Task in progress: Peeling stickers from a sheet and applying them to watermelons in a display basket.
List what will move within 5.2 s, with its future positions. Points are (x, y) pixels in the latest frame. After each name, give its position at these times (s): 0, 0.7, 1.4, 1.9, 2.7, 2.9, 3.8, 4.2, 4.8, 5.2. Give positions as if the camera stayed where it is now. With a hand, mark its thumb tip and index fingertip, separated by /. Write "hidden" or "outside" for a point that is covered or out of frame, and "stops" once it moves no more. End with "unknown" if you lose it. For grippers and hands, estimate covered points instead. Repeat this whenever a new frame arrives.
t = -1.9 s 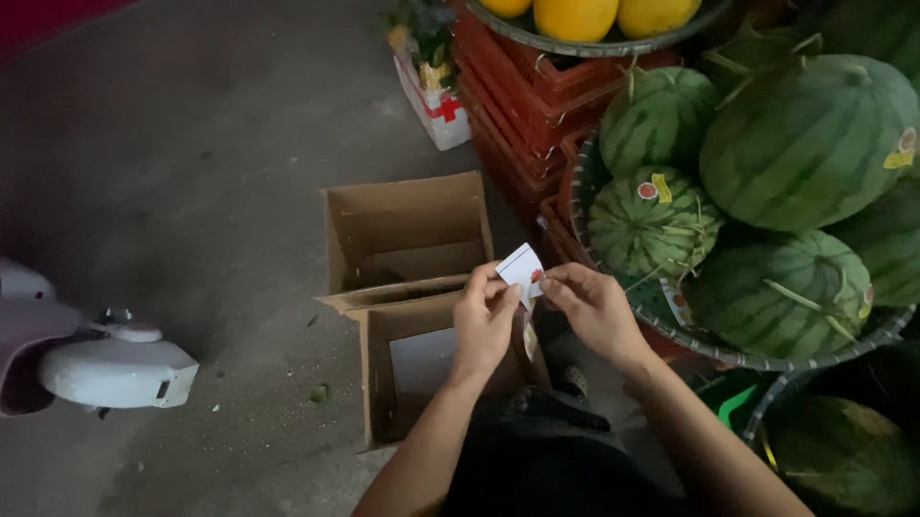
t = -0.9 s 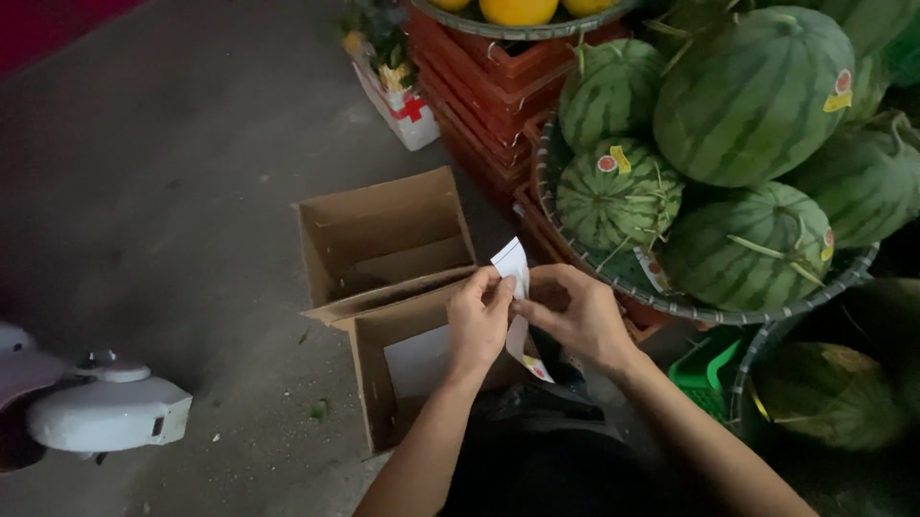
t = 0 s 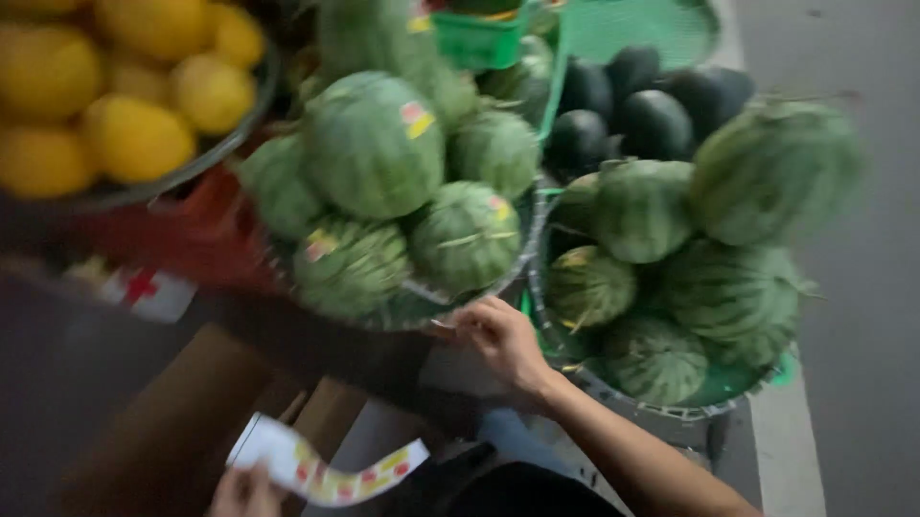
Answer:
white sticker backing strip: (413, 398) (499, 374) (596, 394) (683, 357) outside outside outside outside outside outside
red and yellow sticker: (443, 325) (909, 164) (874, 160) stops
right hand: (470, 327)/(461, 328) outside (877, 217)/(892, 166) (870, 261)/(860, 226) (746, 506)/(728, 486) outside/(736, 513) outside outside outside outside/(912, 292)

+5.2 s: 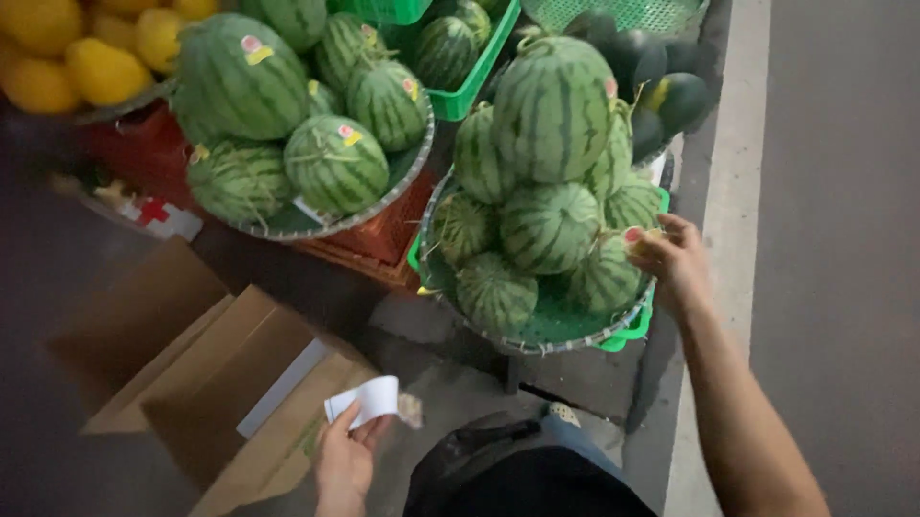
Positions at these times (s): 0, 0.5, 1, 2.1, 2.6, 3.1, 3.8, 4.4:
white sticker backing strip: (372, 399) (480, 348) (475, 343) (533, 310) (477, 294) (484, 293) (520, 290) (517, 299)
red and yellow sticker: (635, 236) (623, 164) (614, 170) (632, 152) stops
left hand: (358, 404)/(354, 400) (437, 348)/(424, 355) (450, 344)/(437, 353) (458, 300)/(465, 303) (490, 301)/(490, 304) (516, 300)/(511, 307) (514, 299)/(514, 303) (500, 304)/(500, 309)
right hand: (637, 236)/(649, 219) (637, 149)/(648, 137) (628, 154)/(626, 155) (521, 302)/(507, 289) (498, 306)/(498, 293) (520, 299)/(510, 292) (559, 288)/(545, 269) (548, 289)/(544, 291)

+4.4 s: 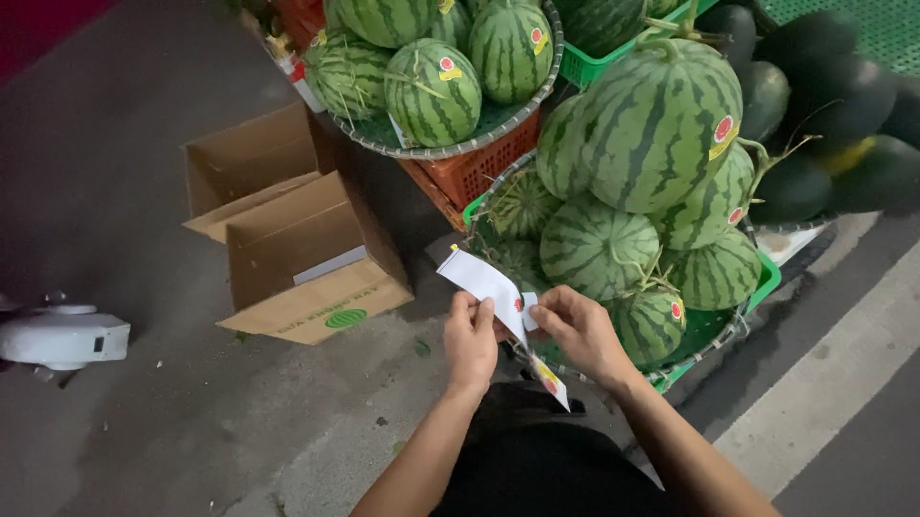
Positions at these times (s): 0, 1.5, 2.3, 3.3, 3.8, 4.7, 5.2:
white sticker backing strip: (505, 306) (523, 321) (491, 347) (490, 364) (486, 367) (503, 321) (489, 295)
red and yellow sticker: (529, 312) (533, 282) (684, 242) (662, 250) (656, 255) (650, 259) (646, 261)
left hand: (485, 301)/(485, 306) (515, 306)/(518, 315) (474, 324)/(478, 322) (469, 341)/(474, 344) (464, 343)/(468, 346) (474, 308)/(473, 303) (511, 317)/(510, 311)
right hand: (528, 314)/(526, 314) (545, 291)/(535, 284) (696, 251)/(694, 245) (670, 251)/(677, 240) (655, 253)/(671, 242) (660, 266)/(661, 253) (522, 315)/(534, 300)

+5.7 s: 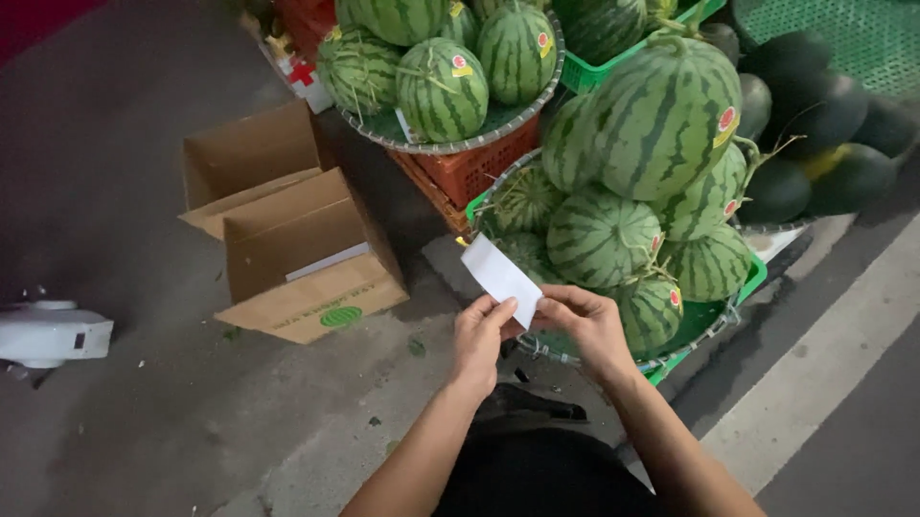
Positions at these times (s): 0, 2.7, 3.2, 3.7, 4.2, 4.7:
white sticker backing strip: (503, 281) hidden hidden (488, 345) (536, 244) (511, 331)
right hand: (535, 302)/(536, 289) (612, 117)/(606, 111) (629, 109)/(624, 120) (639, 116)/(634, 117) (593, 257)/(592, 245) (556, 357)/(557, 331)

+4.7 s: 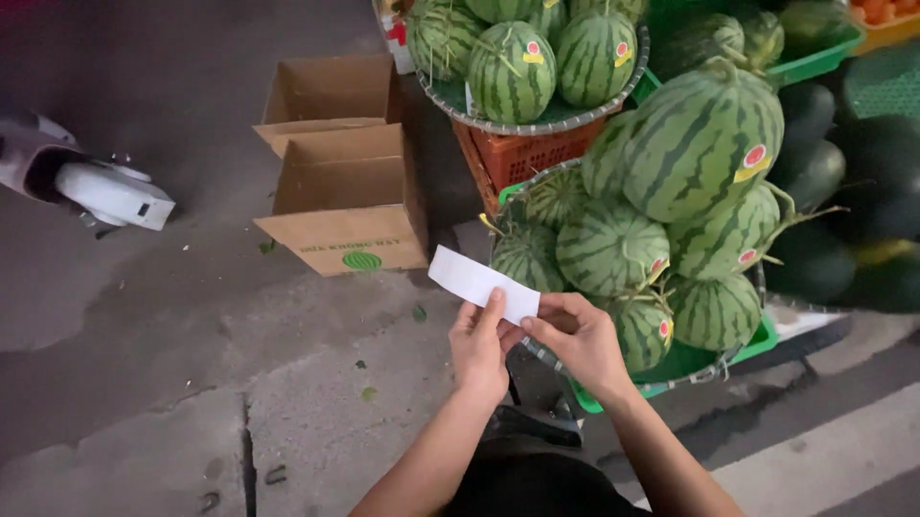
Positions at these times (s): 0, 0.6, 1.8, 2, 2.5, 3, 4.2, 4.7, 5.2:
white sticker backing strip: (486, 287) (502, 313) (528, 314) (511, 337) (503, 370) (510, 363) (307, 258) (306, 186) (321, 100)
red and yellow sticker: hidden (555, 345) (578, 328) (626, 337) (758, 305) hidden hidden hidden hidden
left hand: (499, 285)/(492, 284) (497, 307)/(492, 302) (522, 321)/(517, 312) (501, 335)/(489, 330) (495, 358)/(483, 367) (501, 353)/(490, 349) (315, 273)/(318, 269) (306, 193)/(310, 188) (328, 100)/(329, 107)
right hand: (516, 322)/(527, 302) (555, 345)/(556, 321) (589, 329)/(583, 330) (649, 341)/(644, 338) (767, 316)/(762, 307) (724, 353)/(754, 310) (339, 265)/(340, 267) (324, 191)/(333, 195) (346, 117)/(349, 107)

